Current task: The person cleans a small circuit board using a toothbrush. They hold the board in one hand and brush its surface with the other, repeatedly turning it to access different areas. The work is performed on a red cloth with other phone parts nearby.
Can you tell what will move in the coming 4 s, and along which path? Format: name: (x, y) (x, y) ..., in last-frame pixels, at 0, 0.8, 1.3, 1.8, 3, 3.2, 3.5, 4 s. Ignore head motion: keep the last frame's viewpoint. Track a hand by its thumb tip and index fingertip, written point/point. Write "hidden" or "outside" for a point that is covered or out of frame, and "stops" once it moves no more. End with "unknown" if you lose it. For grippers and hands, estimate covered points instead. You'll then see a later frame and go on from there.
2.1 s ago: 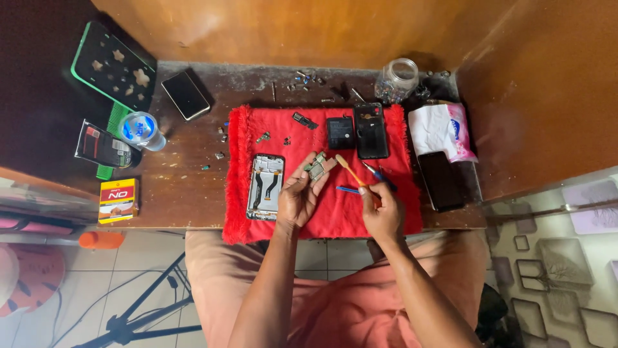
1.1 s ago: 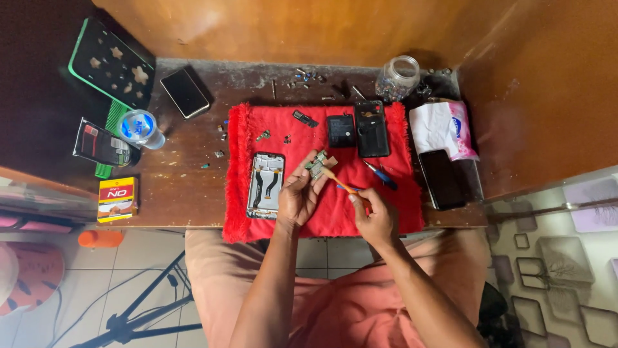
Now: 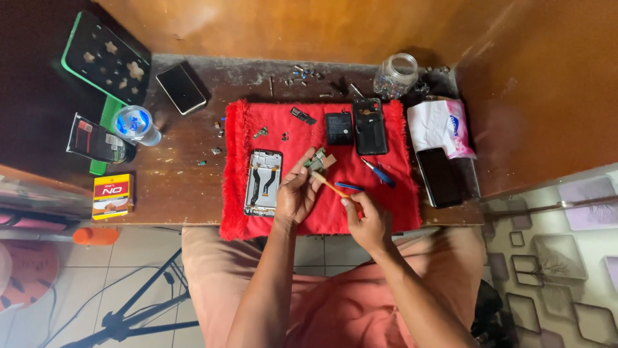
orange toothbrush: (338, 191) (341, 190) (357, 176) (338, 188) (358, 177) (346, 188) (342, 193) (343, 187)
right hand: (343, 201)/(349, 200) (345, 199)/(351, 199) (359, 187)/(365, 190) (342, 199)/(349, 198) (362, 188)/(367, 189) (349, 198)/(355, 197) (343, 203)/(351, 203) (346, 198)/(353, 198)

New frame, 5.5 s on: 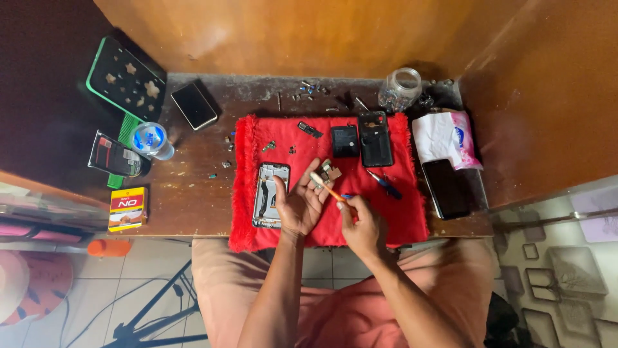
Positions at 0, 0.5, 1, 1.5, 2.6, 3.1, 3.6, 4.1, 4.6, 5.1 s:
orange toothbrush: (335, 195) (339, 208) (351, 201) (346, 208) (354, 197) (338, 212) (354, 196) (355, 193) (371, 190) (359, 195)
left hand: (267, 178)/(318, 159) (282, 173)/(317, 158) (311, 183)/(315, 162) (311, 184)/(315, 163) (307, 181)/(318, 161) (312, 184)/(317, 162) (323, 188)/(325, 164) stops
right hand: (339, 204)/(344, 205) (341, 218)/(349, 217) (354, 212)/(361, 211) (349, 216)/(355, 215) (358, 208)/(364, 207) (345, 221)/(349, 218) (354, 203)/(360, 204) (357, 203)/(364, 204) (375, 200)/(383, 203) (363, 205)/(370, 207)

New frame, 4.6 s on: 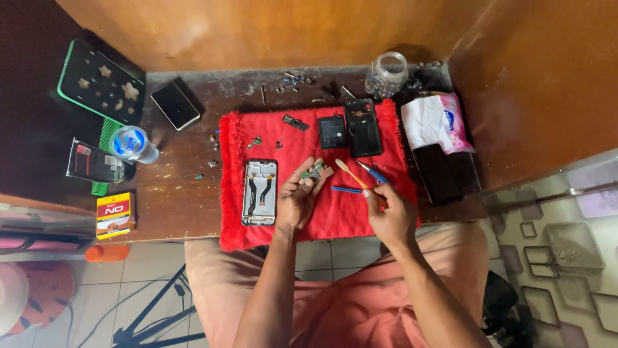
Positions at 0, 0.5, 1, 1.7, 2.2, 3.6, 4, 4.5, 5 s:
orange toothbrush: (360, 182) (349, 187) (362, 178) (354, 186) (345, 189) (349, 186) (349, 186) (344, 196) (360, 189)
left hand: (314, 181)/(312, 158) (314, 180)/(311, 157) (310, 181)/(308, 157) (303, 174)/(304, 148) (305, 169)/(300, 146) (311, 170)/(309, 157) (315, 175)/(313, 168) stops
right hand: (365, 192)/(373, 194) (352, 197)/(360, 199) (365, 191)/(372, 193) (358, 196)/(365, 196) (348, 200)/(355, 202) (355, 197)/(361, 198) (358, 194)/(359, 190) (352, 205)/(355, 201) (362, 195)/(364, 192)

